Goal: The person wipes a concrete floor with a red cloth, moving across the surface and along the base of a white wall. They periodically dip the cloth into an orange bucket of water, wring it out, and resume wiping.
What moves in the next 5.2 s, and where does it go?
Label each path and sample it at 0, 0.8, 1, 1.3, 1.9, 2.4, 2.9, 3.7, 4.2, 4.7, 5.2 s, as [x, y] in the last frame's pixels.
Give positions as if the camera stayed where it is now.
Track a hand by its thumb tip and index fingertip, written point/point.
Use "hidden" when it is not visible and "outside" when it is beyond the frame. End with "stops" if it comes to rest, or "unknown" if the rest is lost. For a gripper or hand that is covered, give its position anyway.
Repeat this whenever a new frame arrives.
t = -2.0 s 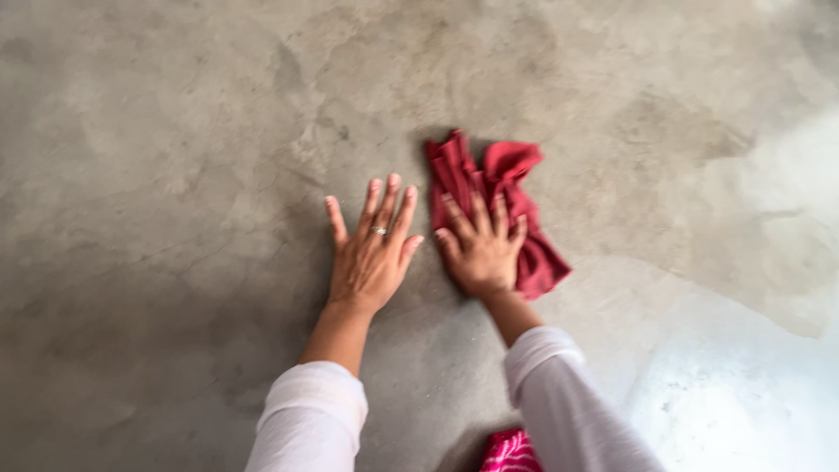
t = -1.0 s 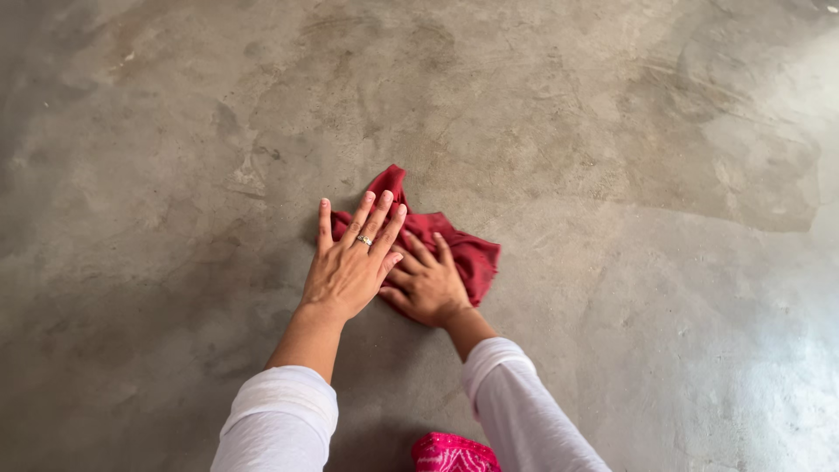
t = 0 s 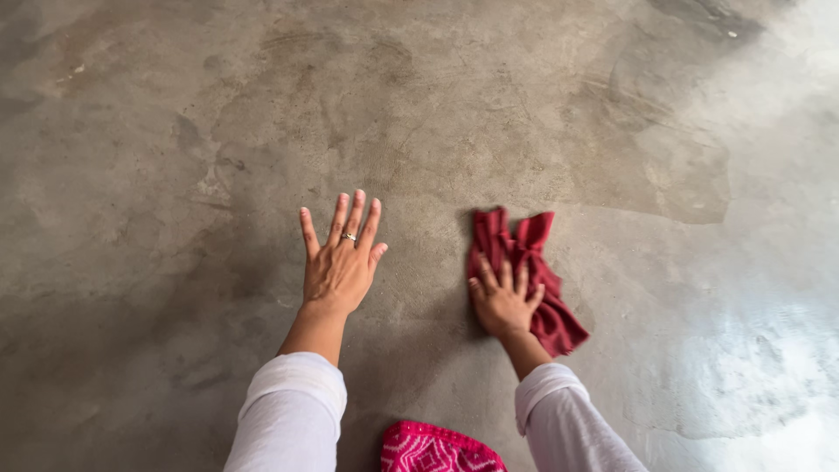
red cloth: [522, 278] [463, 286] [462, 285] [470, 292] [478, 276] [551, 219] [637, 223] [705, 245] [726, 272] [744, 322] [686, 322]
left hand: [384, 243]/[377, 201] [393, 253]/[376, 209] [391, 245]/[372, 200] [424, 259]/[414, 213] [449, 236]/[443, 195] [531, 236]/[529, 198] [609, 241]/[610, 205] [638, 260]/[636, 224] [634, 245]/[641, 207] [618, 284]/[621, 244] [510, 314]/[507, 268]
right hand: [471, 281]/[481, 256] [420, 310]/[418, 282] [421, 316]/[415, 285] [429, 335]/[415, 295] [421, 292]/[419, 259] [523, 223]/[526, 198] [618, 218]/[623, 200] [688, 234]/[699, 222] [710, 258]/[719, 245] [723, 301]/[740, 291] [638, 299]/[648, 281]

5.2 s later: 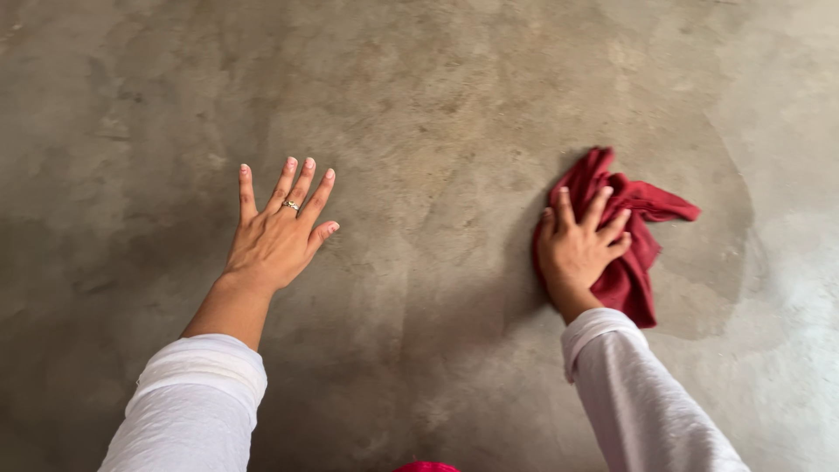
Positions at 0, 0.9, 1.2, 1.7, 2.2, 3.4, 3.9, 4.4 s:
red cloth: [606, 236] [330, 265] [286, 276] [158, 331] [50, 403] [89, 242] [264, 216] [173, 280]
left hand: [334, 226]/[330, 175] [172, 322]/[163, 269] [116, 343]/[81, 301] [3, 419]/outside outside outside [74, 331]/[42, 298] [87, 327]/[52, 300]
right hand: [547, 212]/[565, 189] [276, 307]/[267, 273] [240, 322]/[226, 287] [130, 389]/[109, 357] [19, 468]/outside [79, 257]/[81, 231] [241, 221]/[247, 195] [144, 309]/[134, 277]

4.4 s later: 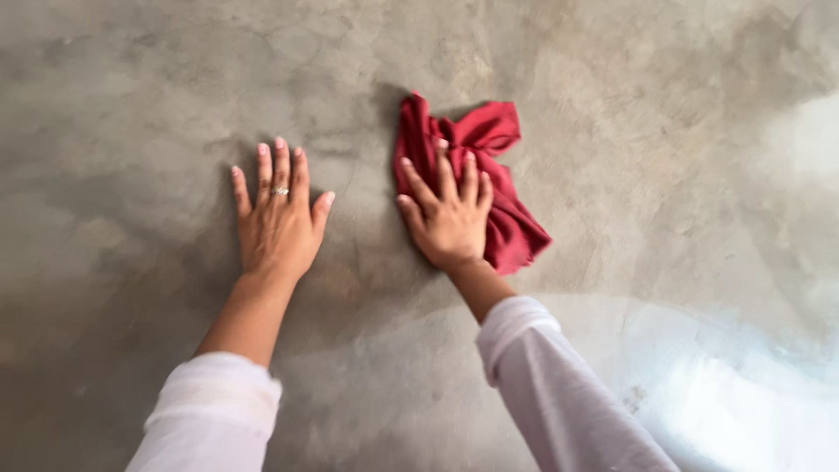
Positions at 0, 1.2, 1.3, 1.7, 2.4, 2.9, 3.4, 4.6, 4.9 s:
red cloth: [467, 184] [603, 309] [625, 313] [739, 353] [772, 445] [704, 432] [679, 423] stops
left hand: [330, 195]/[297, 149] [490, 288]/[490, 236] [504, 294]/[507, 242] [589, 314]/[597, 265] [599, 337]/[615, 292] [624, 345]/[642, 297] [725, 413]/[759, 357] outside outside
right hand: [402, 200]/[405, 162] [545, 312]/[549, 280] [567, 312]/[573, 281] [691, 333]/[705, 316] [742, 406]/[761, 396] [645, 386]/[673, 368] [675, 434]/[693, 389] outside outside

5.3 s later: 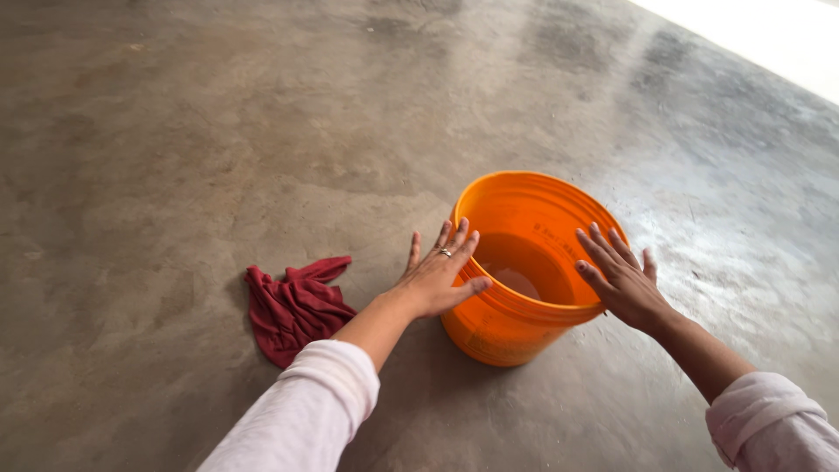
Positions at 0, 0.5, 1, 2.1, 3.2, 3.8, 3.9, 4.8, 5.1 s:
orange plastic bucket: [531, 267] [534, 259] [532, 244] [540, 179] [590, 136] [526, 187] stops
left hand: [488, 284]/[473, 229] [488, 293]/[468, 231] [491, 291]/[453, 229] [494, 239]/[474, 192] [493, 219]/[495, 177] [499, 208]/[500, 163] [490, 207]/[490, 161] [308, 293]/[279, 245] [292, 320]/[259, 272]
right hand: [583, 267]/[582, 233] [490, 299]/[488, 255] [491, 287]/[479, 246] [522, 190]/[515, 168] [569, 164]/[565, 136] [566, 157]/[562, 126] [531, 165]/[528, 131] [356, 280]/[335, 250] [347, 304]/[313, 280]

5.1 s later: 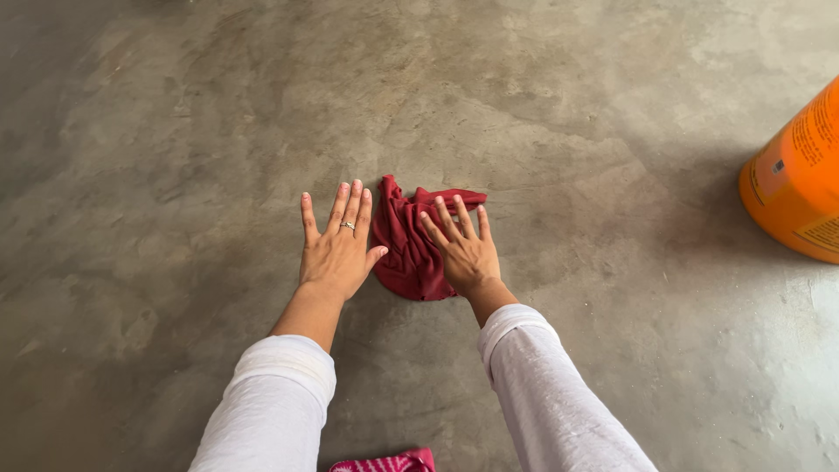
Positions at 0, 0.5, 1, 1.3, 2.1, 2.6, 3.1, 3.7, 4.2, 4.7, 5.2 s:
red cloth: [419, 241] [423, 235] [426, 234] [427, 234] [503, 254] [464, 263] [365, 265] [226, 320] [124, 411] [77, 457] [83, 432]
left hand: [385, 249]/[367, 190] [329, 278]/[302, 222] [331, 288]/[309, 239] [362, 282]/[348, 232] [215, 312]/[193, 260] [217, 346]/[178, 310] [166, 394]/[123, 364] [101, 448]/[56, 421] outside outside outside
right hand: [451, 251]/[424, 213] [395, 275]/[390, 238] [372, 255]/[380, 216] [381, 250]/[386, 223] [475, 252]/[486, 229] [419, 267]/[424, 242] [321, 278]/[321, 254] [197, 354]/[186, 333] [110, 459]/[96, 441] outside/[65, 458] outside/[57, 444]

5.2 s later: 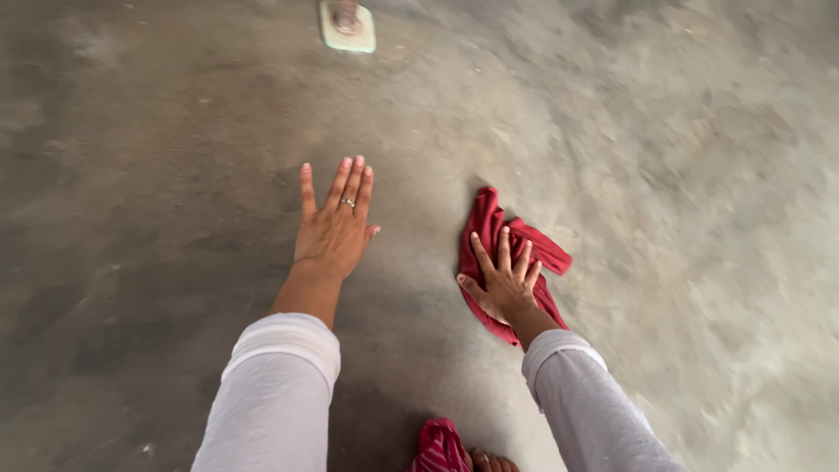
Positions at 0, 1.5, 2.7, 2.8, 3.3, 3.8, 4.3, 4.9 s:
red cloth: [509, 265] [388, 105] [589, 175] [584, 178] [522, 177] [573, 192] [578, 222] [435, 204]
left hand: [379, 225]/[371, 169] [351, 158]/[338, 120] [355, 164]/[343, 130] [354, 165]/[343, 132] [359, 168]/[343, 135] [396, 197]/[387, 156] [375, 211]/[358, 165] [308, 237]/[266, 191]
right hand: [457, 279]/[475, 235] [363, 135]/[350, 107] [572, 161]/[584, 155] [563, 164]/[576, 157] [477, 175]/[482, 152] [556, 194]/[559, 174] [539, 212]/[552, 195] [390, 245]/[380, 208]

